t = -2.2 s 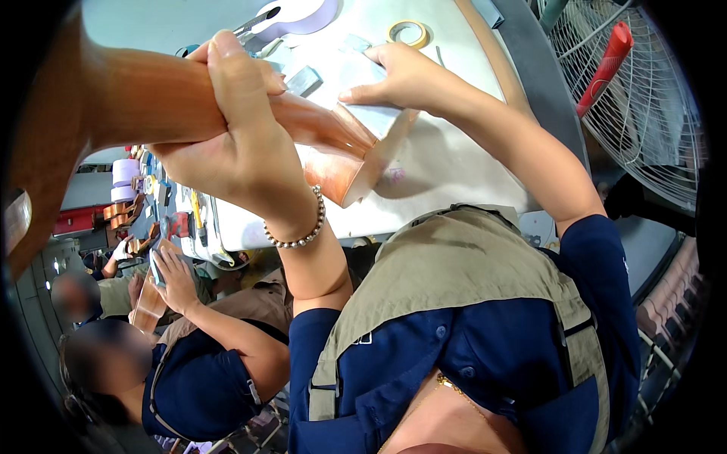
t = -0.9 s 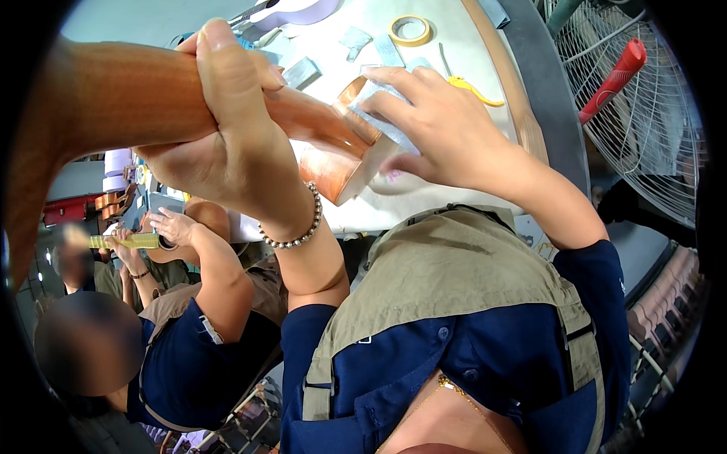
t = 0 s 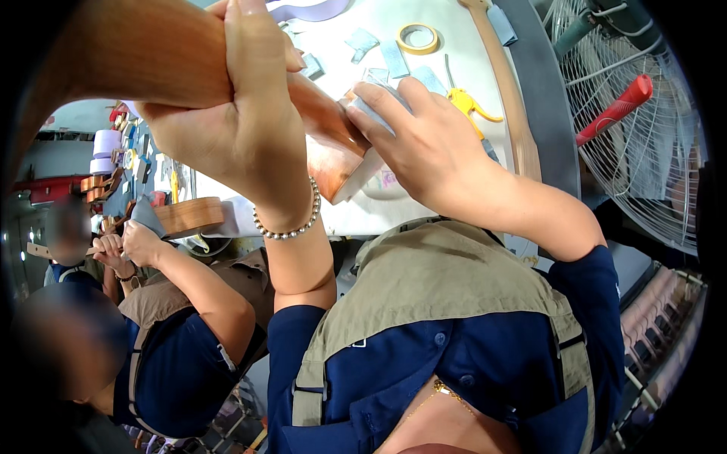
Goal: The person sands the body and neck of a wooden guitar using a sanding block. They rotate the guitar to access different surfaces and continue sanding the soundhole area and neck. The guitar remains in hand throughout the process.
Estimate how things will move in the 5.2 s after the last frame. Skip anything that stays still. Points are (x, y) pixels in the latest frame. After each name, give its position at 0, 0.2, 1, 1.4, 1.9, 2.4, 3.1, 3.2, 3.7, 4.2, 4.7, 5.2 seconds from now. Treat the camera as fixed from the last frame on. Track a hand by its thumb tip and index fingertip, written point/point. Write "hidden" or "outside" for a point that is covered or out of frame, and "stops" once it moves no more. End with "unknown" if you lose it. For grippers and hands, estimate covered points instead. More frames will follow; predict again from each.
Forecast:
wooden ukulele: (335, 131) (339, 117) (348, 155) (346, 169) (348, 141) (350, 133) (344, 125) (348, 125) (316, 104) (303, 104) (286, 107) (283, 126)
gray-blue sanding pad: (373, 108) (369, 93) (378, 83) (389, 107) (374, 82) (385, 98) (374, 98) (416, 65) (368, 99) (363, 101) (404, 108) (365, 110)
left hand: outside/(232, 2) outside outside (264, 12)/(232, 20) outside/(241, 6) outside/(225, 5) outside outside/(231, 5) (224, 1)/(213, 10) outside/(220, 2) outside outside
right hand: (383, 134)/(373, 116) (383, 122)/(372, 103) (373, 122)/(372, 113) (417, 150)/(375, 107) (388, 136)/(363, 108) (416, 142)/(372, 96) (411, 129)/(382, 89) (434, 98)/(406, 53) (390, 141)/(346, 106) (392, 123)/(343, 95) (429, 126)/(381, 97) (390, 133)/(347, 109)

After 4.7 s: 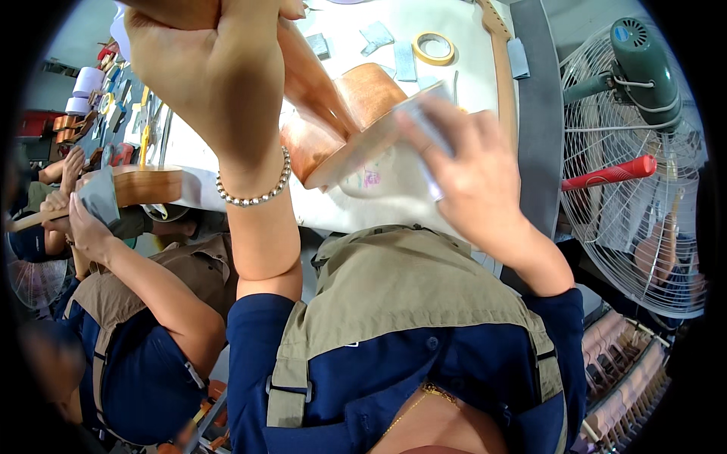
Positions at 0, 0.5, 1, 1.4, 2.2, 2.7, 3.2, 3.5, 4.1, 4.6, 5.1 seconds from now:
wooden ukulele: (332, 116) (320, 137) (302, 184) (303, 185) (309, 242) (330, 254) (350, 240) (348, 246) (368, 266) (377, 271) (383, 244)
gray-blue sanding pad: (426, 131) (388, 120) (376, 126) (422, 101) (451, 165) (415, 235) (432, 209) (430, 199) (441, 220) (442, 235) (430, 248)
left hand: outside outside outside outside (182, 57)/(184, 65) (386, 37)/(350, 41) (432, 16)/(393, 6) (436, 56)/(400, 50) (391, 74)/(332, 36) (444, 85)/(406, 74) (497, 82)/(463, 67)
right hand: (444, 154)/(408, 114) (405, 151)/(370, 118) (393, 159)/(352, 131) (427, 117)/(398, 73) (434, 191)/(416, 142) (399, 251)/(369, 218) (426, 213)/(389, 201) (425, 203)/(393, 191) (445, 216)/(418, 207) (443, 231)/(418, 222) (432, 240)/(406, 231)

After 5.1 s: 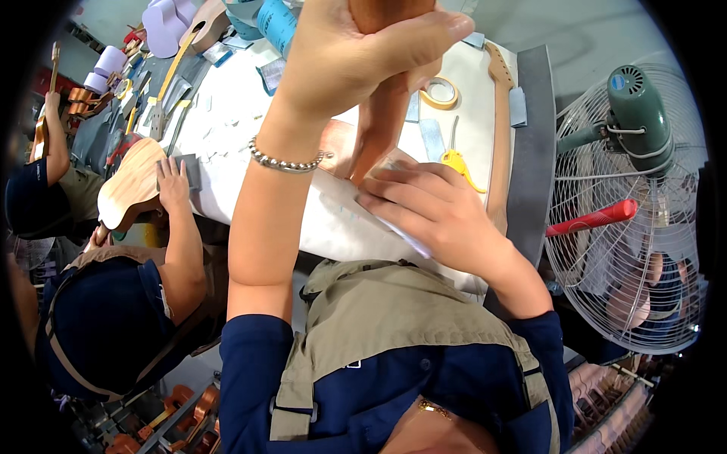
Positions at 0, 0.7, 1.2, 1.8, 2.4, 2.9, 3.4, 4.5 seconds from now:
wooden ukulele: (363, 159) (371, 162) (347, 210) (302, 272) (304, 295) (299, 295) (301, 291) (300, 297)
gray-blue sanding pad: (403, 233) (411, 231) (481, 108) (471, 108) stops
long light-blue sanding pad: (432, 140) (432, 140) (432, 140) (400, 134) (332, 298) (310, 342) (328, 277) (274, 242)
left hand: (459, 29)/(440, 26) (401, 2)/(380, 5) (127, 217)/(131, 212) (197, 357)/(205, 350) (245, 369)/(252, 369) (247, 367)/(253, 367) (237, 374)/(246, 372) (147, 283)/(170, 290)
right hand: (407, 217)/(383, 199) (418, 211)/(396, 191) (468, 113)/(481, 100) (408, 132)/(393, 128) (368, 291)/(356, 284) (358, 332)/(321, 336) (361, 275)/(328, 258) (320, 265)/(285, 246)

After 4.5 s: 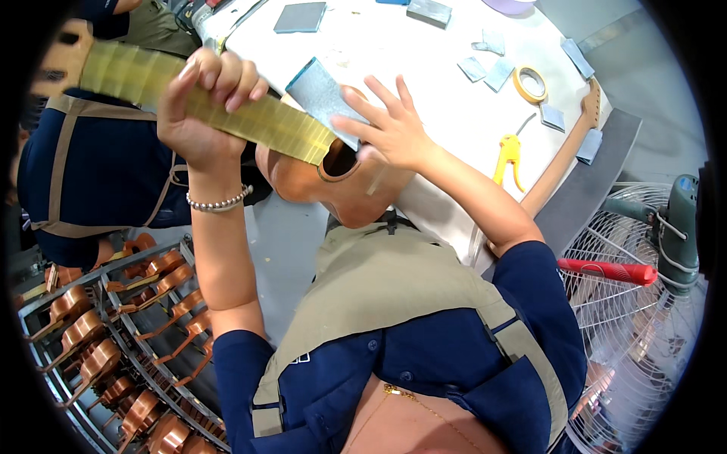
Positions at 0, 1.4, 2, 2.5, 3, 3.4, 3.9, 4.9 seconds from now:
wooden ukulele: (320, 157) (304, 172) (300, 176) (310, 168) (309, 177) stops
long light-blue sanding pad: (324, 100) (299, 121) (280, 117) (353, 127) (358, 107) (334, 153) (418, 164) (352, 165)
left hand: (183, 71)/(200, 88) (151, 147)/(166, 157) (152, 160)/(167, 170) (177, 217)/(194, 222) (195, 236)/(208, 240) (198, 245)/(212, 247) (197, 239)/(211, 241) (197, 235)/(210, 239)
right hand: (349, 158)/(327, 121) (329, 160)/(298, 135) (318, 181)/(287, 141) (340, 152)/(330, 114) (347, 113)/(347, 88) (346, 169)/(336, 136) (396, 200)/(406, 166) (350, 198)/(349, 155)

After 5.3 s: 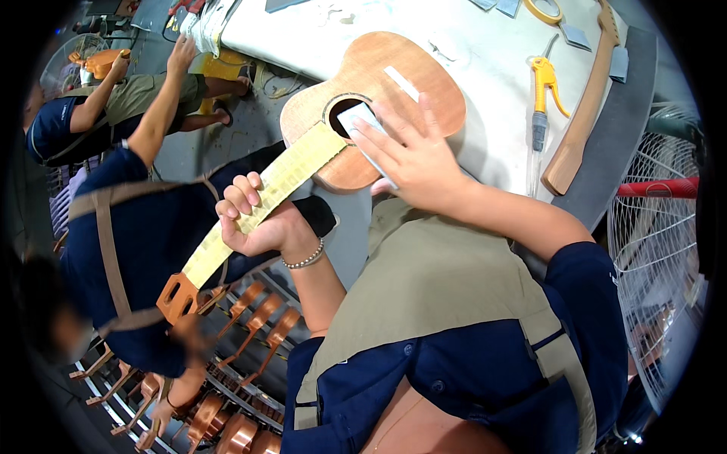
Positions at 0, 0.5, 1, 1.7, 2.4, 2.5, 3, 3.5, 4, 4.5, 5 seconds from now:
wooden ukulele: (335, 132) (331, 116) (337, 108) (348, 88) (478, 126) (485, 125) (427, 107) (387, 105) (365, 123) (346, 139) (334, 166)
long light-blue sanding pad: (362, 127) (343, 149) (354, 156) (451, 94) (456, 47) (443, 32) (436, 70) (456, 65) (419, 69) (464, 40) (437, 86)
left hand: (222, 217)/(235, 215) (195, 193)/(210, 191) (187, 177)/(202, 171) (182, 145)/(198, 140) (242, 137)/(331, 52) (283, 144)/(339, 63) (201, 236)/(248, 160) (202, 246)/(240, 230) (219, 272)/(253, 262) (231, 272)/(254, 277) (291, 210)/(296, 198)
right hand: (378, 190)/(361, 133) (399, 197)/(348, 170) (405, 168)/(363, 163) (440, 139)/(444, 96) (471, 89)/(448, 32) (454, 97)/(433, 35) (430, 107)/(418, 27) (445, 118)/(446, 49) (419, 114)/(399, 47) (442, 82)/(434, 29) (449, 70)/(421, 73)

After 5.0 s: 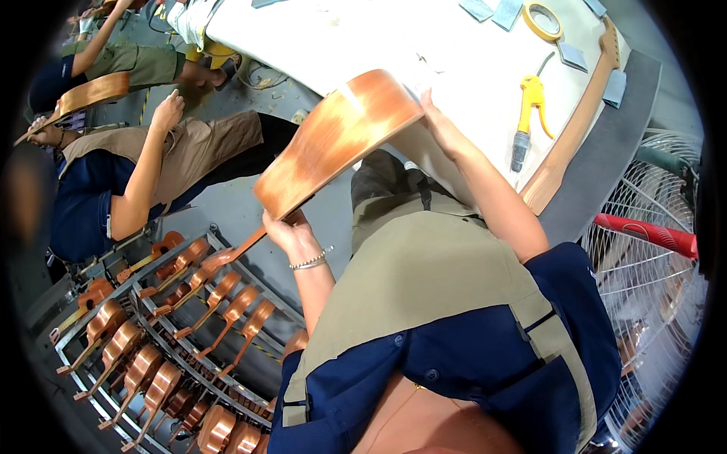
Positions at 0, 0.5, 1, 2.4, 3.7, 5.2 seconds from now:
wooden ukulele: (309, 165) (286, 189) (316, 173) (338, 90) (279, 148) (305, 131)
long light-blue sanding pad: (416, 96) (292, 130) (404, 105) (415, 52) (376, 64) (332, 52)
left hand: (264, 206)/(270, 195) (275, 189)/(278, 173) (269, 192)/(276, 183) (202, 104)/(232, 60) (200, 194)/(216, 188) (247, 176)/(244, 164)
right hand: (428, 82)/(402, 80) (315, 180)/(293, 126) (403, 117)/(401, 89) (423, 85)/(419, 26) (372, 83)/(359, 47) (345, 58)/(337, 31)

